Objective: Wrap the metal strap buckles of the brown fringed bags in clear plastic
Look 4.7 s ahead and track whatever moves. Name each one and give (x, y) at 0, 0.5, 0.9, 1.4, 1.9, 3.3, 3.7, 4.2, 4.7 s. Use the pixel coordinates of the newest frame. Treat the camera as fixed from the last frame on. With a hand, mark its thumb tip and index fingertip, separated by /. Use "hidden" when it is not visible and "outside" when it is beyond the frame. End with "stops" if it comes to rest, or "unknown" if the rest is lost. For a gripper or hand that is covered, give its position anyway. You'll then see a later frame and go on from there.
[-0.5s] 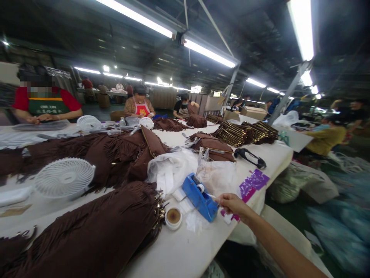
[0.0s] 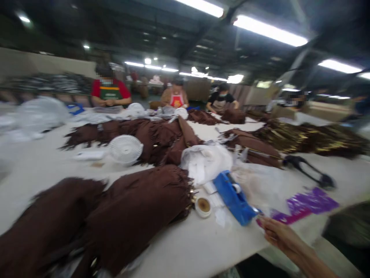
piece of clear tape: (207, 234) outside outside outside hidden hidden hidden hidden hidden

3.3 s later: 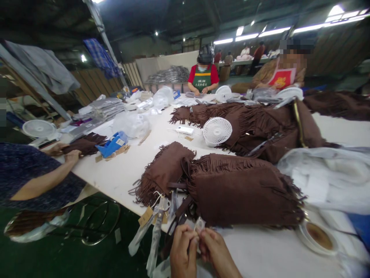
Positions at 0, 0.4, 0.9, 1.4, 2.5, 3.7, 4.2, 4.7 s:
brown fringed bag: (243, 195) (242, 196) (242, 196) (242, 196) (242, 196) (245, 186) outside outside
clear plastic strap sleeve: (198, 232) (196, 239) (194, 247) (196, 251) (198, 236) hidden outside hidden
left hand: (195, 237)/(200, 238) (195, 233)/(197, 235) (194, 233)/(191, 235) (195, 237)/(193, 230) (194, 233)/(194, 240) unknown
right hand: (200, 230)/(199, 242) (199, 228)/(196, 236) (199, 228)/(200, 234) (198, 231)/(200, 233) (211, 247)/(206, 243) (286, 214)/(272, 201) unknown

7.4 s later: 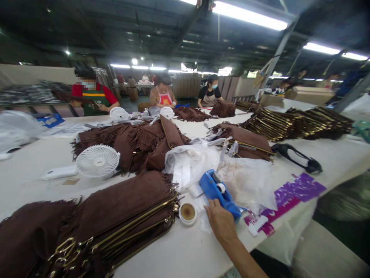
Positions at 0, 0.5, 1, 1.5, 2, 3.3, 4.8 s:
brown fringed bag: (121, 202) (121, 202) (121, 202) (121, 202) (121, 202) (121, 202) (119, 217)
small clear plastic bag: (203, 212) (203, 208) (203, 220) (162, 277) outside outside outside
right hand: (208, 206)/(209, 205) (208, 205)/(208, 210) (207, 213)/(211, 222) (163, 269)/(173, 276) outside outside outside

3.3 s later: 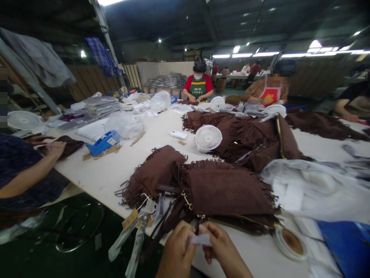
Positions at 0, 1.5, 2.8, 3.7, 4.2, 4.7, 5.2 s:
small clear plastic bag: (200, 240) (181, 263) (180, 267) (182, 260) (189, 259) (200, 248) (204, 242)
left hand: (195, 238)/(197, 248) (188, 259)/(180, 266) (185, 267)/(183, 269) (186, 264)/(182, 270) (191, 251)/(191, 260) (197, 239)/(199, 245) (203, 234)/(203, 236)
right hand: (201, 225)/(202, 237) (195, 226)/(201, 238) (197, 224)/(195, 228) (194, 226)/(197, 231) (195, 231)/(198, 236) (209, 237)/(204, 234) (212, 234)/(209, 242)

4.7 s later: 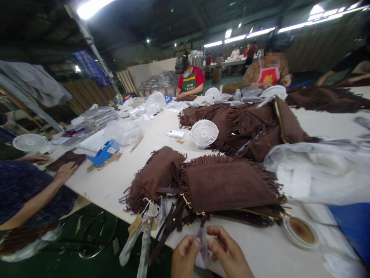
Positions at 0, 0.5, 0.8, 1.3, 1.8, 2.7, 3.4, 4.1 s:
small clear plastic bag: (203, 247) (206, 241) (207, 235) (205, 225) (206, 227) (205, 225) (205, 224) (205, 234)
left hand: (198, 239)/(203, 244) (203, 233)/(206, 234) (204, 229)/(208, 230) (205, 225)/(210, 223) (203, 214)/(211, 221) (205, 212)/(208, 220) (202, 214)/(206, 225) (205, 216)/(203, 222)
right hand: (209, 236)/(206, 233) (213, 233)/(211, 240) (213, 226)/(212, 233) (208, 219)/(207, 221) (210, 219)/(211, 228) (209, 219)/(208, 221) (208, 223)/(203, 218) (211, 220)/(210, 219)

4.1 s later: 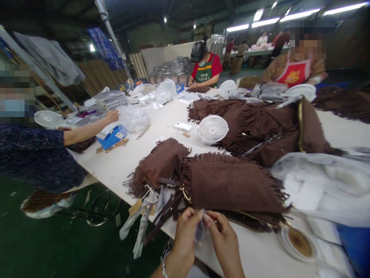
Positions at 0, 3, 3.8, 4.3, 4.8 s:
piece of clear tape: hidden outside (277, 253) (202, 215) (199, 215)
right hand: (208, 217)/(206, 215) outside unknown

